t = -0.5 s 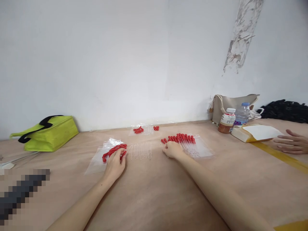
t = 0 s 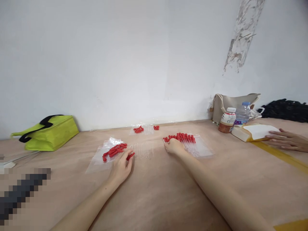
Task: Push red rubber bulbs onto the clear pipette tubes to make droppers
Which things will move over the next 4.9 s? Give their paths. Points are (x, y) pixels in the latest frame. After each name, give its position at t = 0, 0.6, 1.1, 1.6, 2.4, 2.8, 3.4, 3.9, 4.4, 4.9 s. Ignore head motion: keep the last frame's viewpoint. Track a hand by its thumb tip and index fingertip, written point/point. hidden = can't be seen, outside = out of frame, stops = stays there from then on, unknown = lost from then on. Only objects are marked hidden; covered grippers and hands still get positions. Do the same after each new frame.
red rubber bulb: (130, 156) (147, 164) (148, 166) (150, 169) (150, 171) (174, 147) (171, 140) hidden hidden hidden
clear pipette tube: (165, 145) (159, 164) (158, 165) (158, 167) (156, 170) hidden hidden hidden hidden hidden
clear pipette tube: hidden (158, 152) (158, 152) (158, 152) (158, 152) (158, 152) (158, 152) (163, 148) (160, 146) (162, 153)
left hand: (132, 157)/(134, 151) (149, 165)/(151, 165) (151, 167)/(153, 169) (153, 170)/(153, 173) (153, 173)/(152, 171) (141, 162)/(141, 155) (141, 163)/(142, 161) (130, 153)/(129, 152) (122, 152)/(124, 149) (128, 152)/(129, 151)
right hand: (165, 143)/(168, 147) (166, 163)/(161, 164) (164, 164)/(161, 165) (165, 165)/(160, 167) (161, 171)/(161, 172) (171, 147)/(173, 151) (169, 143)/(173, 146) (163, 147)/(168, 149) (164, 146)/(166, 147) (167, 155)/(165, 153)

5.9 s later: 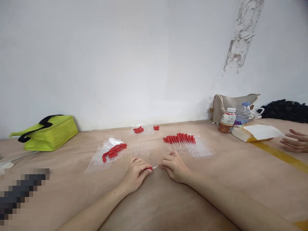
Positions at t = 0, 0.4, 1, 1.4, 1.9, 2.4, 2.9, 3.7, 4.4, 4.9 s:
red rubber bulb: (149, 168) (148, 170) (148, 173) (149, 168) (171, 137) (173, 140) hidden hidden hidden hidden
clear pipette tube: (157, 166) (156, 168) (156, 172) (155, 168) (175, 142) hidden hidden hidden hidden hidden
clear zip bag: (103, 160) (103, 160) (103, 160) (103, 160) (103, 160) (103, 160) (103, 160) (107, 155) (126, 154) (127, 158)
pile of red rubber bulbs: (114, 151) (114, 151) (114, 151) (114, 151) (114, 151) (114, 151) (114, 151) (120, 147) (136, 147) (135, 151)
row of clear pipette tubes: (140, 151) (140, 151) (140, 151) (140, 151) (140, 151) (140, 151) (140, 151) (140, 151) (152, 150) (151, 151)
left hand: (152, 168)/(153, 171) (152, 171)/(152, 173) (152, 174)/(153, 175) (149, 169)/(152, 167) (147, 168)/(150, 167) (147, 168)/(149, 170) (146, 167)/(148, 167) (130, 151)/(130, 146) (146, 150)/(145, 146) (139, 141)/(139, 142)
right hand: (164, 164)/(159, 167) (165, 167)/(158, 168) (160, 172)/(160, 176) (158, 169)/(160, 171) (175, 140)/(175, 143) (171, 141)/(174, 142) (154, 148)/(156, 147) (151, 150)/(152, 150) (161, 148)/(162, 149) (165, 150)/(163, 147)

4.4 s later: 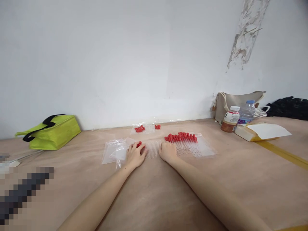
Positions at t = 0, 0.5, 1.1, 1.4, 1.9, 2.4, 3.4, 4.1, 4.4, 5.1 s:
red rubber bulb: hidden (137, 140) (139, 134) (137, 147) (146, 164) (146, 163) (146, 171) (147, 172) (150, 162) (175, 138)
clear pipette tube: hidden (161, 144) (168, 149) (167, 152) (159, 160) (157, 163) (157, 168) (156, 170) (159, 164) hidden
left hand: (147, 150)/(145, 146) (140, 141)/(140, 142) (141, 136)/(142, 133) (140, 146)/(141, 146) (148, 167)/(147, 163) (149, 166)/(148, 163) (152, 172)/(153, 173) (153, 175)/(152, 174) (149, 173)/(149, 159) (148, 172)/(150, 170)
right hand: (162, 147)/(163, 148) (166, 149)/(164, 147) (173, 152)/(172, 154) (171, 153)/(170, 155) (166, 162)/(163, 163) (164, 164)/(161, 165) (163, 168)/(162, 171) (159, 169)/(160, 170) (164, 165)/(163, 166) (176, 141)/(179, 144)

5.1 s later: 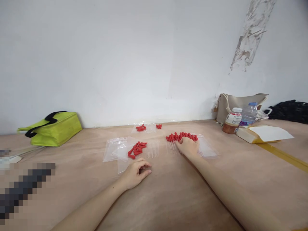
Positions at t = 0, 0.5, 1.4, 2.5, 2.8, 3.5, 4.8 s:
red rubber bulb: hidden hidden (139, 148) (150, 164) (152, 164) (154, 168) (175, 135)
clear pipette tube: hidden (163, 146) (171, 150) (162, 163) (162, 163) (161, 167) (178, 140)
left hand: (150, 171)/(152, 168) (141, 160)/(142, 159) (144, 148)/(139, 148) (154, 165)/(153, 164) (155, 166)/(155, 164) (158, 170)/(156, 171) (151, 168)/(148, 170)
right hand: (178, 140)/(181, 144) (166, 144)/(168, 143) (176, 150)/(176, 153) (168, 164)/(165, 164) (167, 164)/(165, 165) (167, 166)/(164, 168) (176, 139)/(178, 142)

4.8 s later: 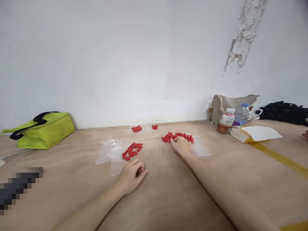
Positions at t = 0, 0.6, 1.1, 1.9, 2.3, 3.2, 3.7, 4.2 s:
red rubber bulb: hidden hidden (138, 147) (148, 163) (149, 163) (147, 171) (148, 171) (175, 131)
clear pipette tube: hidden (161, 150) (159, 147) (161, 161) (158, 163) (156, 170) (154, 170) (178, 137)
left hand: (146, 170)/(143, 173) (146, 169)/(145, 170) (141, 147)/(136, 150) (147, 165)/(150, 162) (150, 166)/(152, 164) (152, 172)/(152, 175) (150, 173)/(152, 174) (145, 172)/(149, 163)
right hand: (172, 139)/(173, 143) (163, 147)/(166, 149) (160, 146)/(163, 149) (165, 164)/(163, 165) (162, 166)/(160, 166) (161, 169)/(159, 172) (158, 171)/(156, 172) (177, 138)/(176, 138)

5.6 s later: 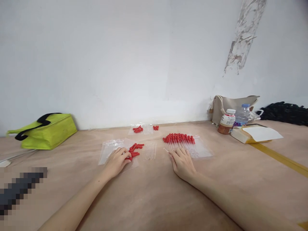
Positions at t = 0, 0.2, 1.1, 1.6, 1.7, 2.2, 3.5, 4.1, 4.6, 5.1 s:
red rubber bulb: (129, 158) (135, 157) (147, 165) (148, 171) (148, 172) (149, 175) (162, 139) (156, 141) stops
clear pipette tube: (167, 151) (166, 153) (156, 165) (156, 169) (156, 170) (156, 173) (165, 144) (158, 146) (159, 147) (159, 148)
red rubber bulb: hidden hidden (135, 154) (135, 154) (135, 154) (135, 154) (135, 154) (135, 154) (135, 154) (144, 169)
clear pipette tube: hidden hidden hidden hidden hidden hidden (154, 152) (154, 152) (154, 151) (162, 153)
left hand: (131, 159)/(132, 160) (136, 158)/(137, 157) (149, 167)/(151, 165) (151, 171)/(153, 175) (152, 172)/(153, 176) (152, 174)/(154, 177) (147, 171)/(149, 171) (133, 154)/(134, 154) (135, 155)/(134, 154) (146, 170)/(148, 166)
right hand: (173, 155)/(170, 153) (171, 157)/(167, 155) (163, 167)/(158, 166) (164, 167)/(159, 169) (165, 168)/(160, 170) (161, 172)/(159, 175) (163, 144)/(167, 147) (156, 147)/(159, 149) (155, 148)/(158, 149) (166, 154)/(165, 154)

